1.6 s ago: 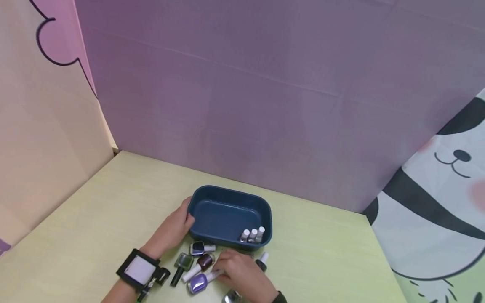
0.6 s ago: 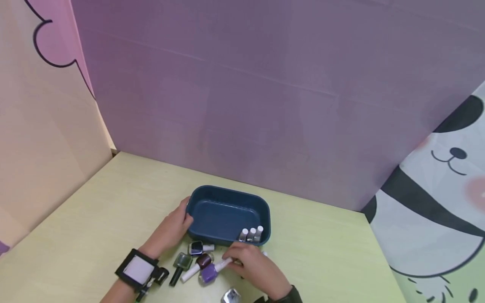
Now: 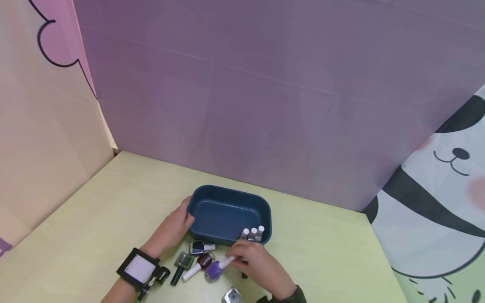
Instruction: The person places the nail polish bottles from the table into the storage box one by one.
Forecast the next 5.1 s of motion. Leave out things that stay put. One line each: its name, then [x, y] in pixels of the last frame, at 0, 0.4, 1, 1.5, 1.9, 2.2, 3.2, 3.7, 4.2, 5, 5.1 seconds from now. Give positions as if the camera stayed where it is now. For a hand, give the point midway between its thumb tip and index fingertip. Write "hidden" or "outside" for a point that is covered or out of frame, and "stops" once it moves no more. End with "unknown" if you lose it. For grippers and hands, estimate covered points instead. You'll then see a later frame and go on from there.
purple nail polish bottle with white cap: [217, 268] [220, 266] [224, 259] [229, 252] [231, 250] [233, 246] [238, 237] stops
right hand: [228, 262] [230, 260] [233, 257] [238, 252] [240, 250] [244, 247] [250, 239] [252, 236] [251, 235] [244, 238] [244, 238]

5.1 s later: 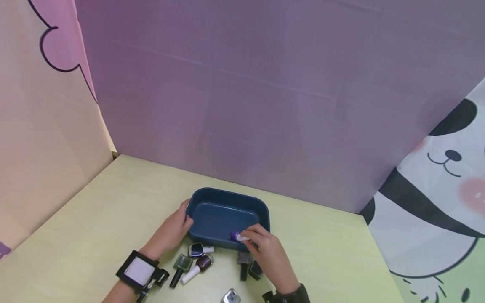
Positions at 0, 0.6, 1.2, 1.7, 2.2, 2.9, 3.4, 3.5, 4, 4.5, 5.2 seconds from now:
right hand: [242, 240] [241, 239] [241, 236] [240, 234] [237, 234] [237, 231] [233, 233] [232, 234] [223, 241] [210, 255] [205, 270]

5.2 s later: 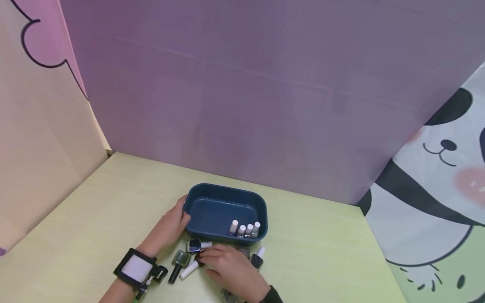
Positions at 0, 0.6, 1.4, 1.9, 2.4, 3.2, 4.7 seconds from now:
dark red nail polish bottle with white cap: [195, 264] [197, 267] [206, 270] [208, 271] [208, 273] [215, 268] [219, 260]
right hand: [203, 266] [203, 270] [208, 271] [212, 272] [213, 275] [214, 272] [219, 258]

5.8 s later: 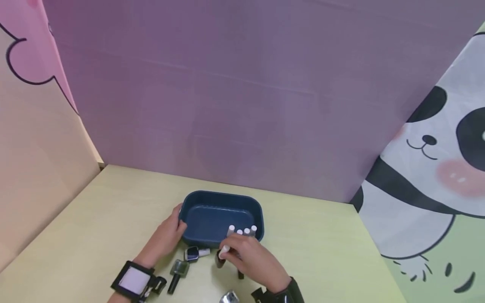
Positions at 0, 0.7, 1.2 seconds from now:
dark red nail polish bottle with white cap: [221, 257] [221, 248] [220, 237]
right hand: [221, 256] [221, 247] [220, 236]

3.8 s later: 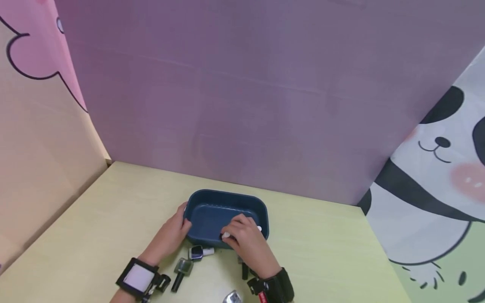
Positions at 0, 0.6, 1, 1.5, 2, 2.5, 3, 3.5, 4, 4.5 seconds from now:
right hand: [223, 237] [223, 234] [223, 232] [225, 229] [228, 224] [218, 227] [206, 244] [204, 257] [206, 262] [208, 262]

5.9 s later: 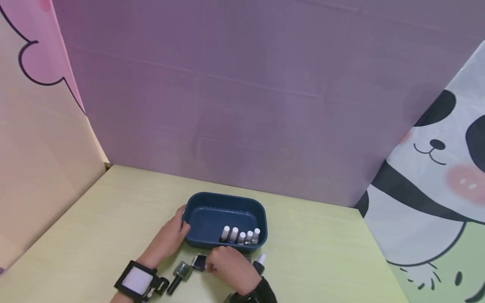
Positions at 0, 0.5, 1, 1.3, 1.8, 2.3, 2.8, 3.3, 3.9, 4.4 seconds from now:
navy square nail polish bottle with white cap: [201, 263] [203, 264] [206, 266] [210, 265] [216, 256] [217, 252] [216, 249] [216, 243] [223, 236] [229, 232]
right hand: [211, 271] [214, 265] [212, 262] [214, 260] [220, 253] [222, 249] [221, 246] [222, 242] [229, 236] [236, 231]

